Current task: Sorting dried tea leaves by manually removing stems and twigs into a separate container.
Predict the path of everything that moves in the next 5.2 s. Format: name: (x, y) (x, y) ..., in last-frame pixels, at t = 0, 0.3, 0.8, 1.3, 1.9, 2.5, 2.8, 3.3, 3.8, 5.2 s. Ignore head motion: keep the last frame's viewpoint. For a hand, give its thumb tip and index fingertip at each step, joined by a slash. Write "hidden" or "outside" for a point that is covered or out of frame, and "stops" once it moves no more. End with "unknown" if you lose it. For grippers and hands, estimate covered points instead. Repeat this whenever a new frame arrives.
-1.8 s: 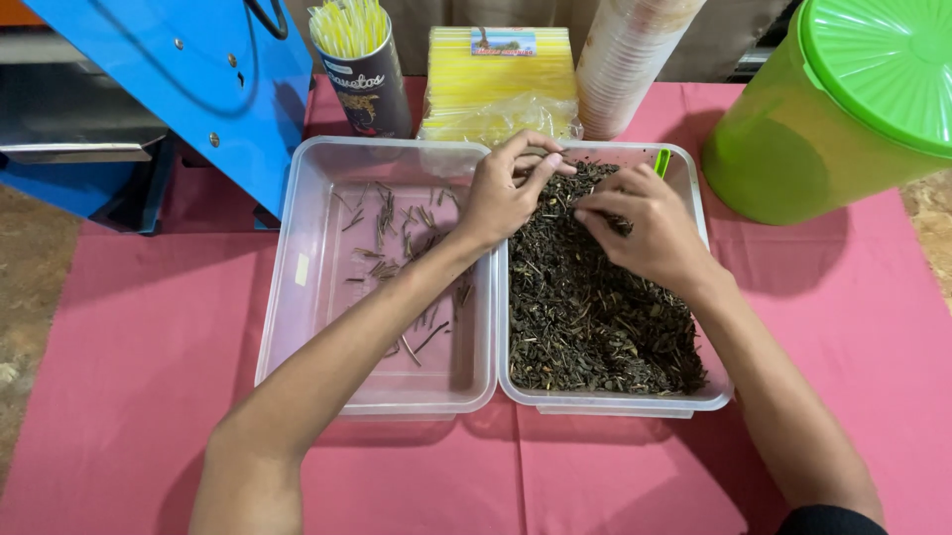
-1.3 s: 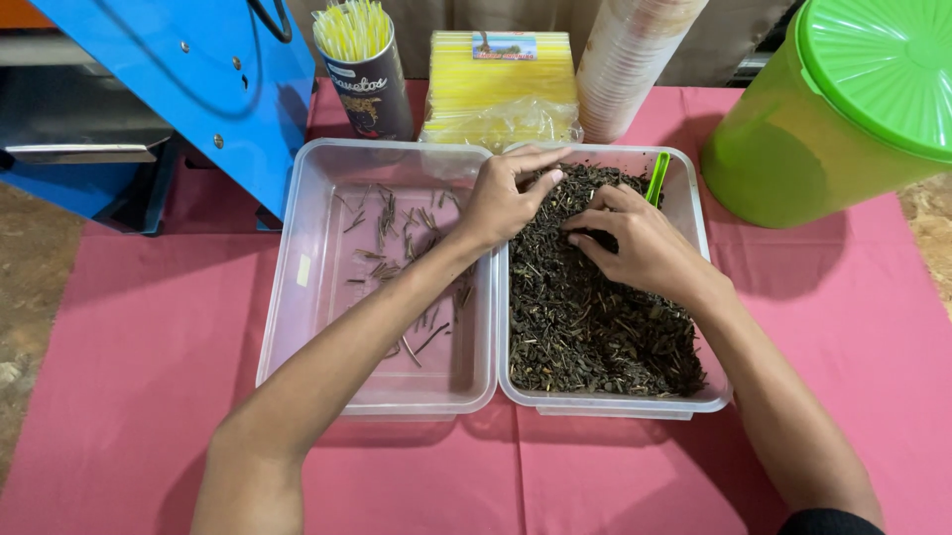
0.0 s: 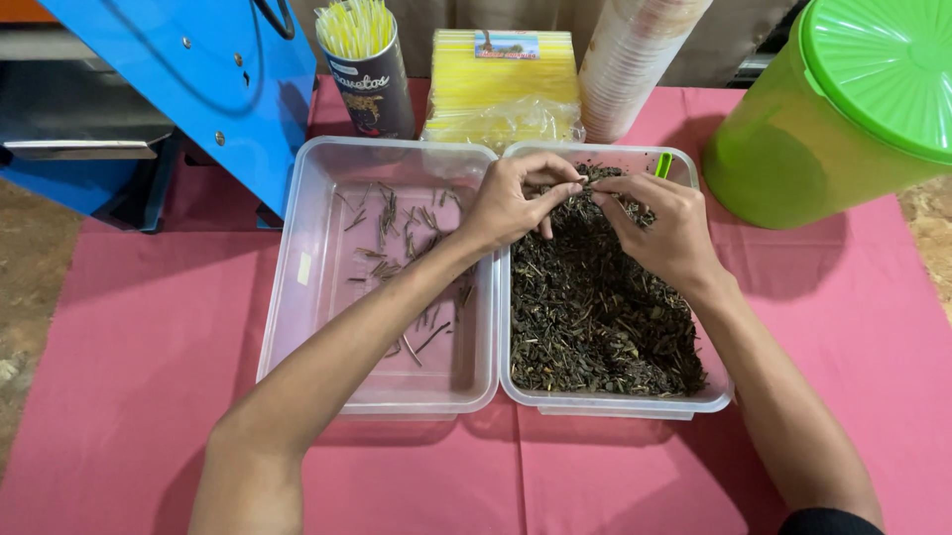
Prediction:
left hand: (575, 189)/(578, 178) (577, 197)/(585, 180) (575, 204)/(587, 188) (578, 202)/(591, 193) (584, 202)/(598, 194) (574, 186)/(588, 185) (570, 184)/(582, 180) (569, 182)/(584, 178) (573, 191)/(584, 185) (573, 192)/(583, 187)
right hand: (595, 194)/(589, 188) (599, 197)/(593, 191) (601, 202)/(595, 197) (596, 209)/(591, 197) (594, 206)/(594, 198) (609, 275)/(609, 255) (610, 269)/(607, 257) (602, 242)/(600, 220) (614, 213)/(617, 204) (612, 197)/(610, 187)

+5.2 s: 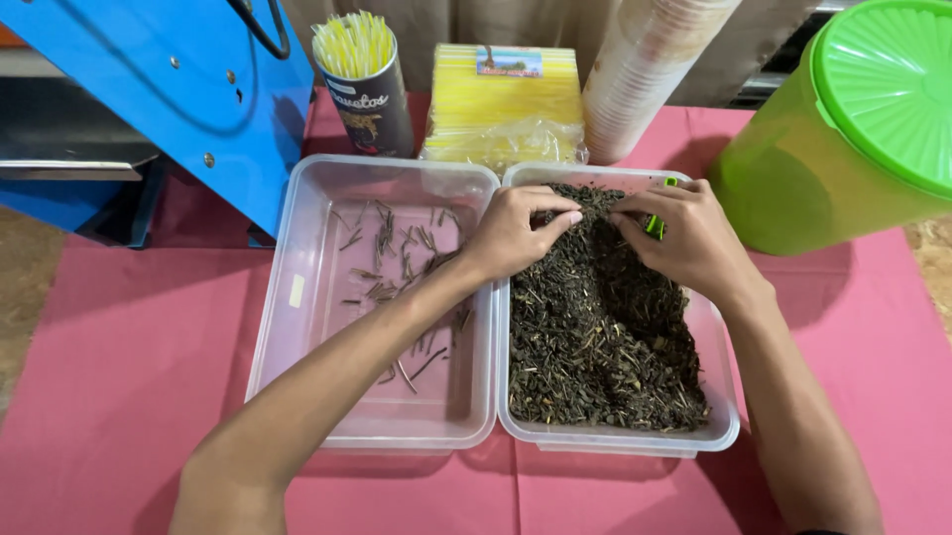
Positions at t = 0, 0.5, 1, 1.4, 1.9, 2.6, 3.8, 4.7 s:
thin brown tea stem: hidden hidden hidden hidden hidden (600, 215) (584, 236) (589, 228)
left hand: (575, 215)/(584, 210) (584, 216)/(587, 208) (585, 218)/(587, 211) (585, 217)/(588, 210) (584, 218)/(587, 211) (577, 217)/(592, 211) (583, 241)/(587, 238) (580, 230)/(591, 231)
right hand: (614, 221)/(612, 210) (665, 228)/(647, 205) (644, 252)/(627, 210) (641, 225)/(634, 210) (633, 267)/(629, 232) (617, 227)/(613, 215) (599, 243)/(591, 235) (598, 235)/(593, 224)

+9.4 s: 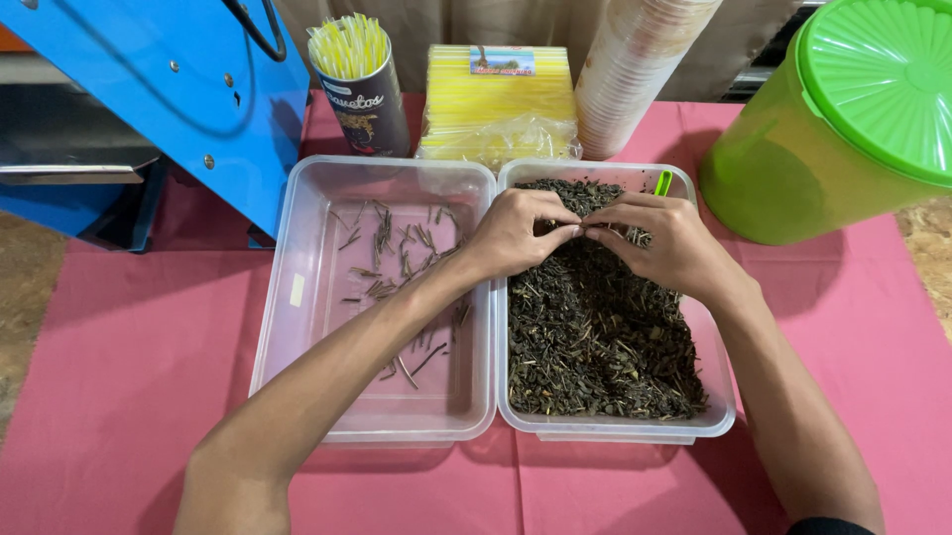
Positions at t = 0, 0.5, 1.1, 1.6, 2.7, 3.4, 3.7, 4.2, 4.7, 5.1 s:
left hand: (573, 226)/(585, 225) (573, 227)/(585, 226) (574, 228)/(585, 225) (579, 226)/(587, 217) (421, 259)/(436, 239) (558, 219)/(557, 213) (575, 218)/(579, 213) (578, 221)/(591, 211) (570, 217)/(584, 207) (574, 214)/(585, 202)
right hand: (590, 235)/(584, 223) (589, 236)/(582, 224) (590, 235)/(584, 225) (594, 235)/(591, 227) (475, 262)/(456, 228) (626, 216)/(621, 197) (611, 235)/(606, 217) (592, 222)/(586, 210) (628, 226)/(624, 203) (633, 254)/(641, 241)

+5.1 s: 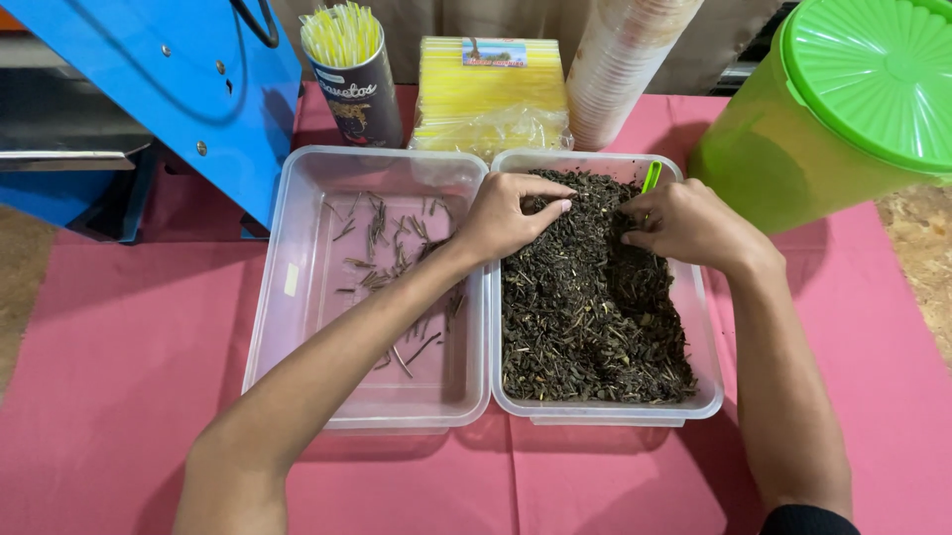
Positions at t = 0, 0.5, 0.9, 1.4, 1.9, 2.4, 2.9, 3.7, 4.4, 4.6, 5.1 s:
dried tea twig with leaf: hidden (603, 195) (585, 198) (583, 199) (579, 203) (580, 210) (576, 215) (578, 208) (578, 210) (577, 210) (582, 202)
left hand: (567, 203)/(578, 191) (565, 203)/(577, 192) (565, 207)/(578, 198) (566, 206)/(578, 198) (568, 205)/(582, 197) (570, 215)/(584, 208) (567, 224)/(579, 220) (569, 219)/(578, 217) (571, 217)/(577, 212) (572, 216)/(577, 214) (569, 209)/(576, 206)
right hand: (625, 243)/(632, 230) (612, 208)/(596, 188) (601, 202)/(588, 191) (592, 201)/(592, 184) (591, 212)/(584, 199) (586, 218)/(581, 201) (585, 221)/(580, 207) (589, 207)/(588, 201) (584, 214)/(581, 211) (584, 211)/(581, 210) (593, 205)/(592, 200)

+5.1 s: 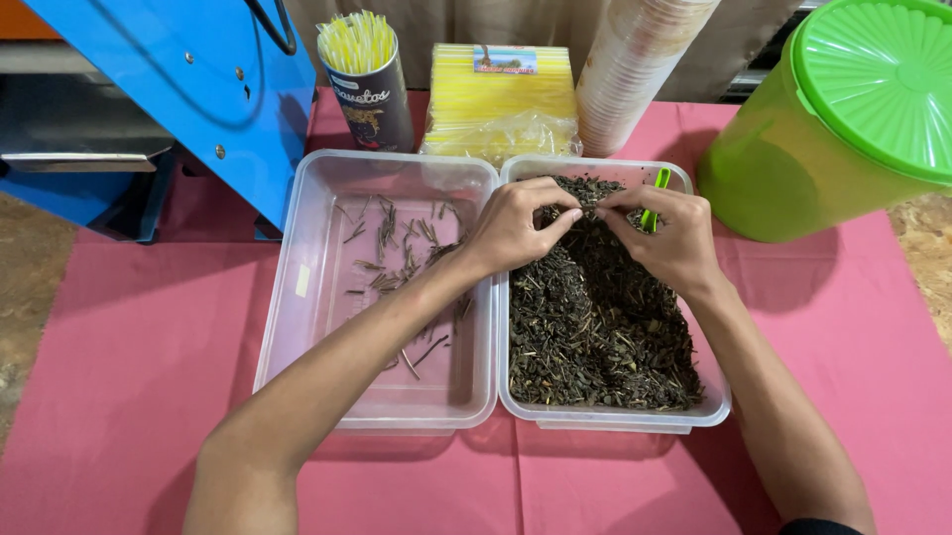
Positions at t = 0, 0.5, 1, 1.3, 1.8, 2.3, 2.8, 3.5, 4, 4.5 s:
right hand: (600, 210)/(599, 205) (594, 210)/(592, 199) (590, 218)/(582, 215) (590, 215)/(587, 213) (600, 211)/(590, 206) (609, 222)/(601, 203) (604, 206)/(599, 196) (598, 222)/(594, 205) (599, 212)/(596, 206) (590, 221)/(583, 216)

